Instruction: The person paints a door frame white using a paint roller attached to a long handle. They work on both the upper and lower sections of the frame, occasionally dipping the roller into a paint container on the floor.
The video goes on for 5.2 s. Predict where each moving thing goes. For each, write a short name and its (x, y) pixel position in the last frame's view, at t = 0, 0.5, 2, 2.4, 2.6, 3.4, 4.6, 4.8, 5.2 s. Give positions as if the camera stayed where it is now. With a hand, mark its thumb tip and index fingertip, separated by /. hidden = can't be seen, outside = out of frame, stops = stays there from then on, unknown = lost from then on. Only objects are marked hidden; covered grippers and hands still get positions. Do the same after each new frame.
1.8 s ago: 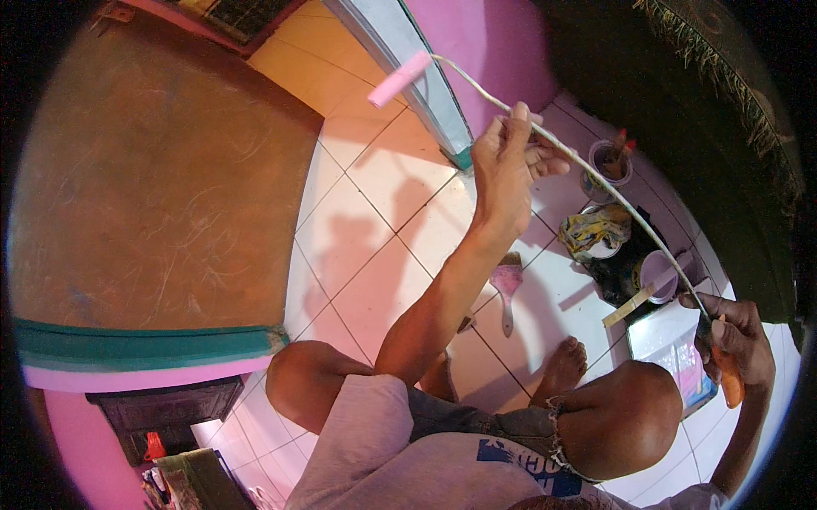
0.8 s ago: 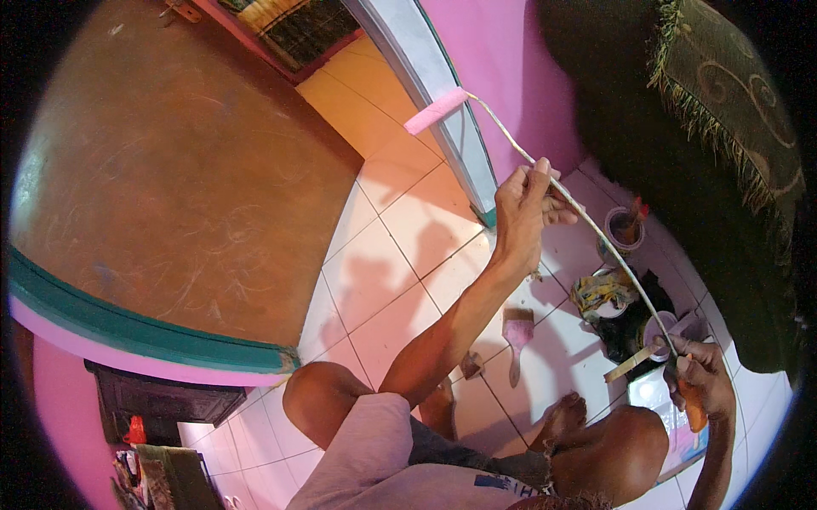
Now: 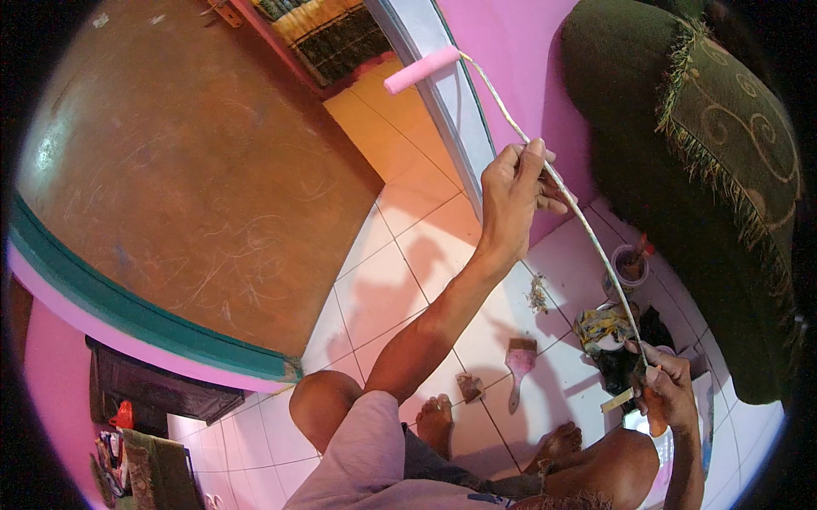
long-handled pink paint roller: (585, 224) (579, 176) (559, 170) (547, 121) (536, 94) outside outside outside hidden
left hand: (535, 140)/(549, 160) (524, 86)/(539, 108) (522, 100)/(534, 120) (497, 38)/(513, 62) (478, 9)/(497, 32) outside (404, 264)/(408, 269) (402, 332)/(399, 332) (380, 367)/(373, 345)
right hand: (650, 371)/(631, 346) (647, 350)/(627, 319) (632, 337)/(612, 312) (632, 304)/(605, 274) (624, 283)/(597, 255) (605, 155)/(559, 130) (627, 145)/(597, 135) (628, 219)/(615, 200) (595, 199)/(592, 168)

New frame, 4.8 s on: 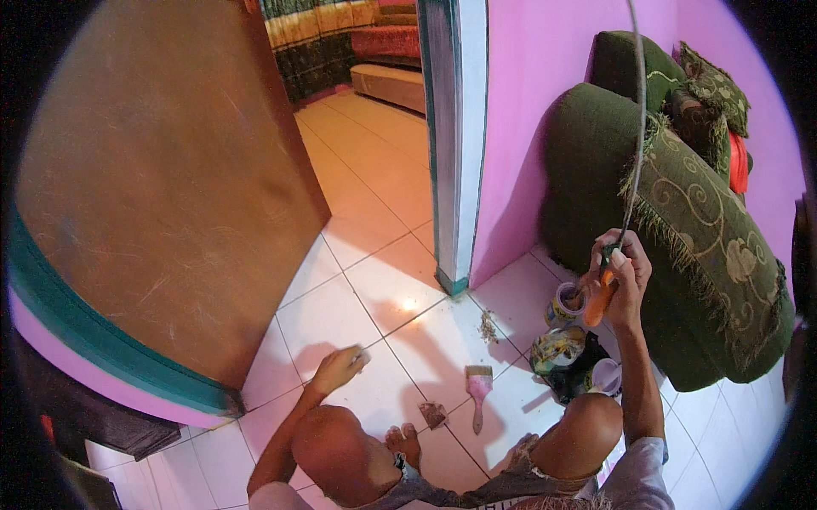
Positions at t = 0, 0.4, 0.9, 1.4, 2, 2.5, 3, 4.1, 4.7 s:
long-handled pink paint roller: (642, 96) (645, 59) outside (572, 108) (492, 188) (473, 230) (441, 183) (457, 217) (445, 211)
left hand: (365, 362)/(360, 362) (324, 402)/(314, 379) (327, 349)/(309, 324) (338, 346)/(321, 327) (378, 354)/(392, 339) (383, 366)/(388, 359) (377, 321)/(382, 316) (395, 333)/(395, 336) (382, 331)/(382, 331)
right hand: (614, 249)/(600, 238) (610, 234)/(598, 217) (504, 187)/(497, 190) (436, 276)/(427, 287) (395, 319)/(385, 325) (440, 150)/(447, 157) (438, 105)/(436, 117) (456, 148)/(450, 162) (452, 141)/(445, 155)

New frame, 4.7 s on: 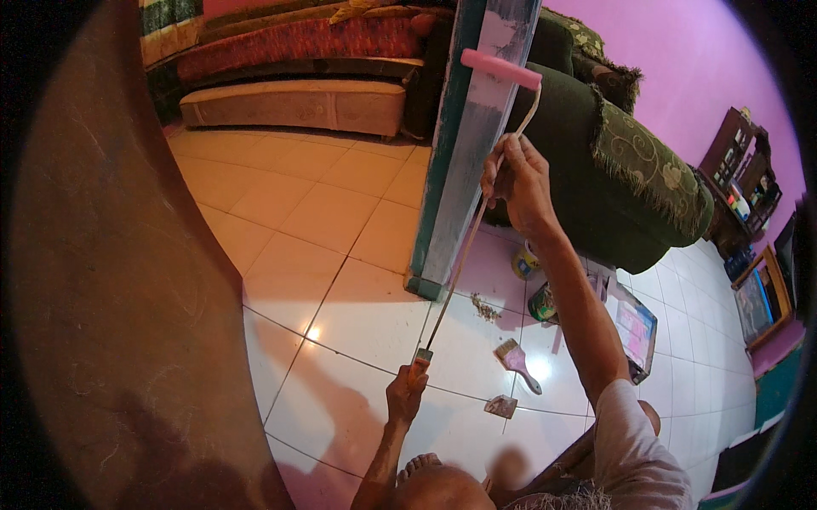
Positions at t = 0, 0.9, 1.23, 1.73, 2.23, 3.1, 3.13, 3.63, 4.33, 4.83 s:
long-handled pink paint roller: (480, 214) (504, 163) (499, 192) (501, 177) (484, 225) (467, 277) (465, 279) (475, 233) (466, 275) (477, 232)
left hand: (425, 373)/(417, 373) (450, 337)/(439, 341) (445, 354)/(437, 352) (446, 349)/(437, 351) (432, 382)/(424, 382) (416, 413)/(409, 410) (417, 416)/(409, 412) (415, 389)/(403, 391) (412, 414)/(401, 414) (420, 391)/(408, 393)
right hand: (514, 137)/(499, 153) (543, 58)/(528, 73) (535, 97)/(519, 111) (537, 80)/(521, 95) (513, 150)/(500, 168) (495, 209)/(482, 224) (493, 214)/(480, 228) (511, 152)/(496, 169) (497, 208)/(484, 220) (512, 151)/(497, 167)

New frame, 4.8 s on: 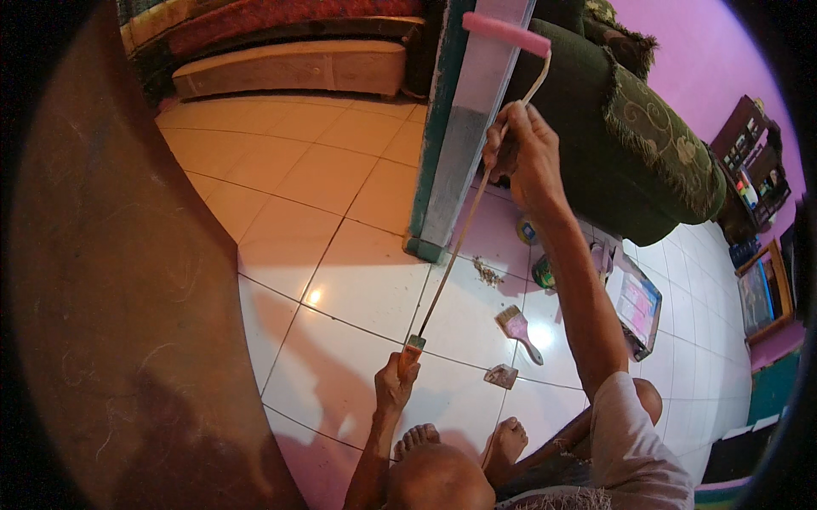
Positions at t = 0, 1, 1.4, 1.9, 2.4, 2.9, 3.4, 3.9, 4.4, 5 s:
long-handled pink paint roller: (480, 191) (445, 282) (445, 266) (440, 278) (431, 301) (424, 317) (419, 325) (423, 337) (421, 330) (424, 331)
left hand: (418, 360)/(407, 361) (397, 417)/(386, 414) (388, 412)/(378, 410) (390, 416)/(378, 415) (381, 432)/(372, 435) (377, 443)/(367, 447) (378, 447)/(368, 451) (388, 461)/(373, 465) stops
right hand: (519, 104)/(502, 122) (470, 222)/(461, 236) (479, 193)/(466, 207) (464, 216)/(456, 228) (455, 243)/(446, 254) (445, 264)/(438, 275) (439, 277)/(433, 286) stops

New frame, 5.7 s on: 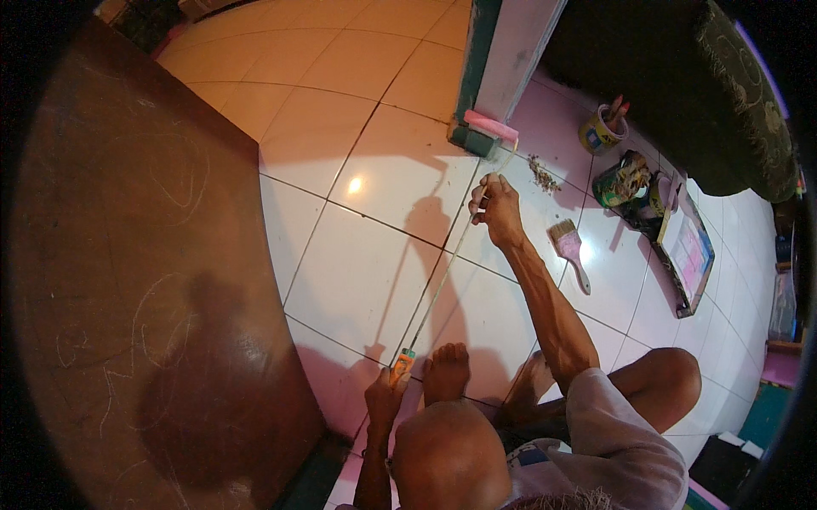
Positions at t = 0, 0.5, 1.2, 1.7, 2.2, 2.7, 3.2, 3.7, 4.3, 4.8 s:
long-handled pink paint roller: (465, 231) (460, 233) (460, 236) (468, 215) (470, 221) (479, 194) (484, 223) (496, 196) (519, 175) (465, 232)
left hand: (409, 375)/(394, 374) (407, 377)/(392, 376) (405, 379)/(391, 380) (406, 370)/(393, 371) (416, 365)/(407, 365) (413, 352)/(405, 349) (418, 369)/(407, 370) (429, 351)/(418, 348) (432, 348)/(422, 339) (413, 373)/(402, 375)
right hand: (489, 176)/(483, 185) (483, 182)/(478, 191) (485, 185)/(478, 194) (501, 150)/(490, 164) (497, 164)/(484, 176) (512, 123)/(498, 136) (514, 154)/(502, 168) (533, 124)/(517, 138) (566, 89)/(546, 103) (488, 173)/(481, 186)

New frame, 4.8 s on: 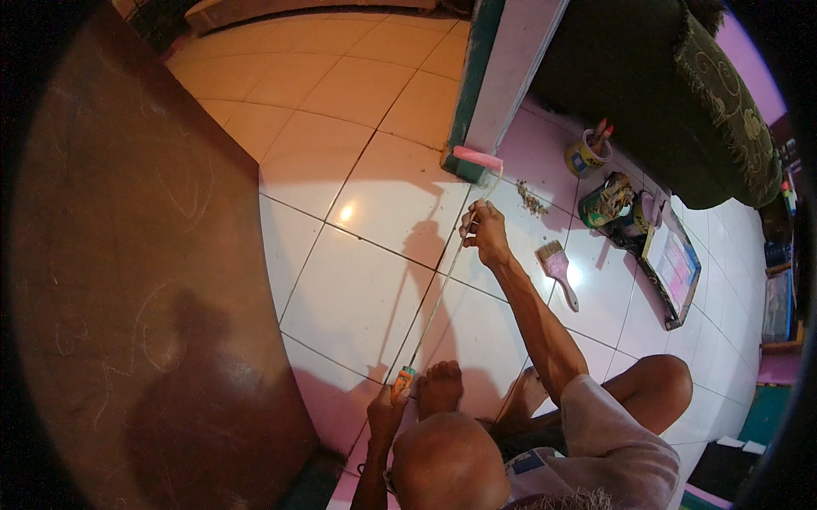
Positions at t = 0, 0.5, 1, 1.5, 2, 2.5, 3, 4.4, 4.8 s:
long-handled pink paint roller: (457, 254) (460, 232) (502, 157) (556, 48) outside hidden hidden hidden hidden
left hand: (407, 392)/(396, 394) (403, 383)/(392, 382) (418, 345)/(408, 343) (447, 295)/(430, 293) (483, 240)/(464, 245) (529, 166)/(497, 163) (586, 56)/(549, 80) (556, 123)/(529, 129) (537, 171)/(519, 171)
right hand: (479, 198)/(473, 210) (490, 173)/(478, 186) (546, 76)/(527, 92) outside unknown

